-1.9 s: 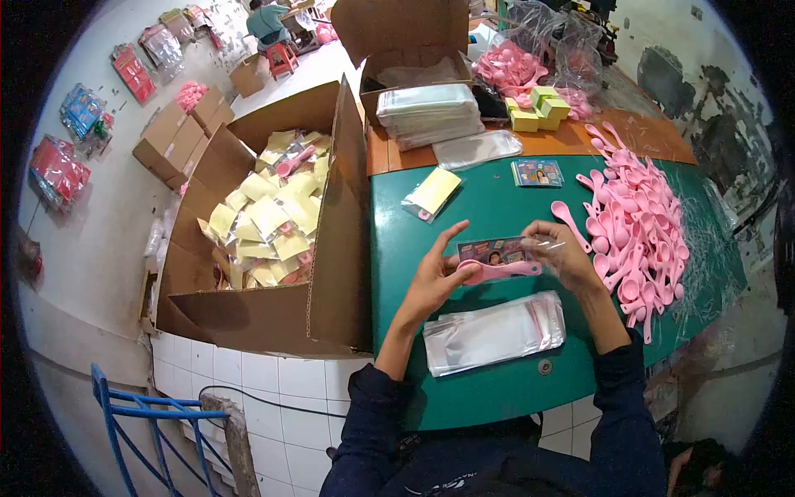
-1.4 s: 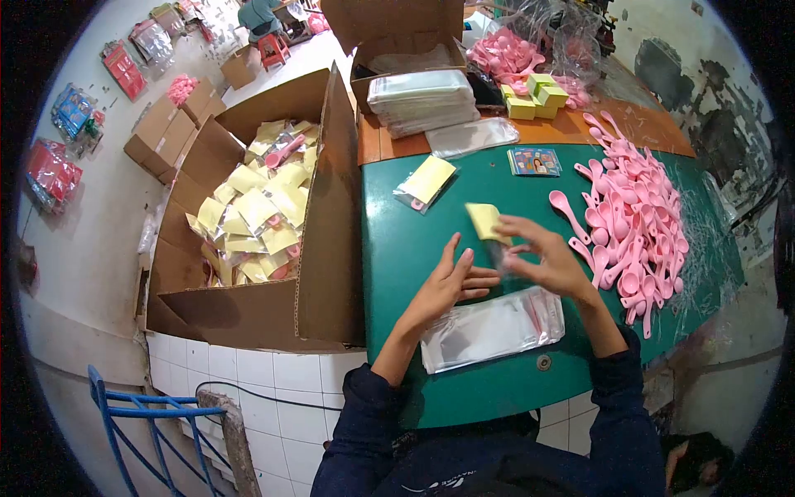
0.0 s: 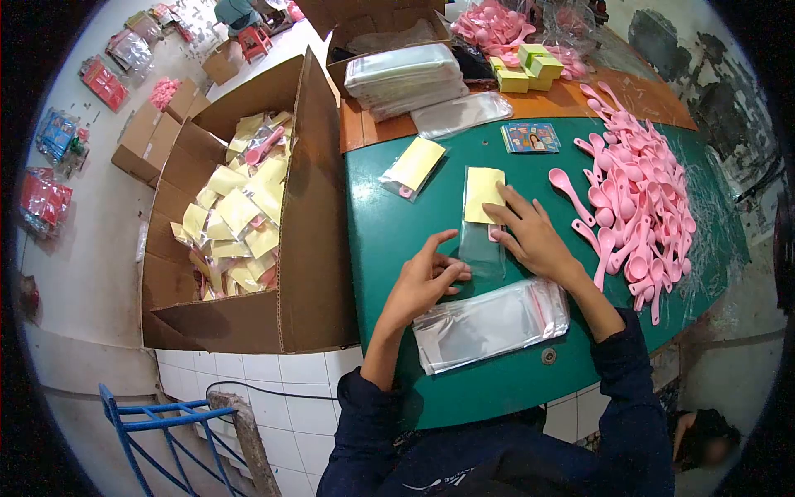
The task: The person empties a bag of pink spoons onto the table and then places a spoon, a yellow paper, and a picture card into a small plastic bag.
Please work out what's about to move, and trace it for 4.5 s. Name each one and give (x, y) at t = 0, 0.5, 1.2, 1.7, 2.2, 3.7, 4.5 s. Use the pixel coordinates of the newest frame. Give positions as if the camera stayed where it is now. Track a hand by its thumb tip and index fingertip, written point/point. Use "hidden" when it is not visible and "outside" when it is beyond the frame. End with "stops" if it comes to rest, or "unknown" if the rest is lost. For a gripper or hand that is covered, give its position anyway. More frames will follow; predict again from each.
clear packet with yellow-backed card and pink spoon: (483, 214) (484, 216) (478, 238) (476, 241) (468, 240) (484, 210) (487, 210)
left hand: (462, 270)/(458, 237) (462, 261)/(461, 236) (463, 261)/(465, 241) (461, 264)/(464, 244) (459, 253)/(467, 242) (472, 249)/(460, 239) (455, 242)/(453, 221)
right hand: (497, 234)/(491, 210) (476, 280)/(481, 267) (568, 215)/(570, 204) (470, 295)/(469, 281) (649, 155)/(649, 148) (504, 238)/(511, 233) (577, 210)/(582, 198)

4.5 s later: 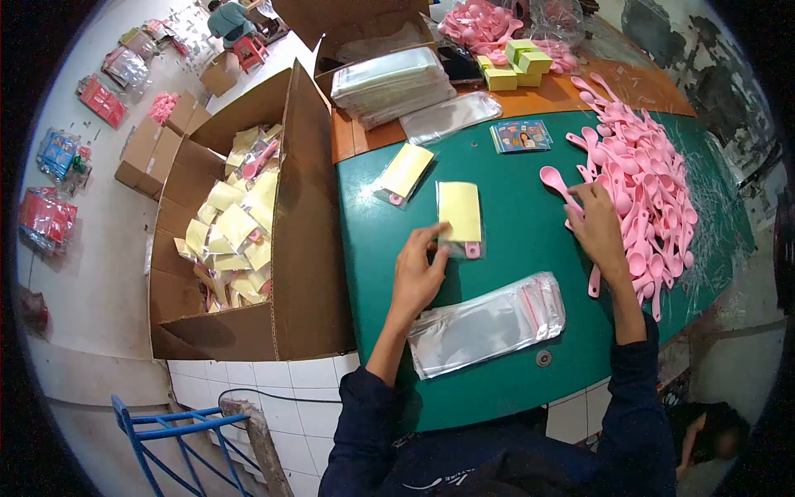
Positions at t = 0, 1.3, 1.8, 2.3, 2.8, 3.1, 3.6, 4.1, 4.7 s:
clear packet with yellow-backed card and pink spoon: (460, 220) (427, 189) stops
pink plastic spoon: (562, 190) (543, 260) (536, 258) (520, 244) (494, 240) (442, 253) (418, 245) (414, 253) (416, 263)
small clear plastic bag: (487, 324) (482, 301) (478, 294) (483, 277) (478, 251) (461, 216) (439, 220) (439, 232) (456, 234)
colorful picture card: (523, 135) (523, 135) (523, 135) (523, 135) (523, 135) (523, 135) (524, 138) (489, 159) (475, 204)
left hand: (444, 248)/(441, 227) (494, 281)/(497, 263) (484, 278)/(480, 265) (483, 271)/(479, 250) (476, 233)/(496, 245) (455, 184)/(481, 189) (432, 187)/(455, 194) (439, 192)/(459, 205) (450, 210)/(455, 234)
right hand: (568, 209)/(573, 196) (545, 223)/(551, 214) (544, 225)/(551, 215) (553, 227)/(570, 216) (529, 210)/(533, 198) (526, 129)/(520, 139) (539, 138)/(550, 126) (514, 149)/(510, 139) (498, 192)/(511, 179)

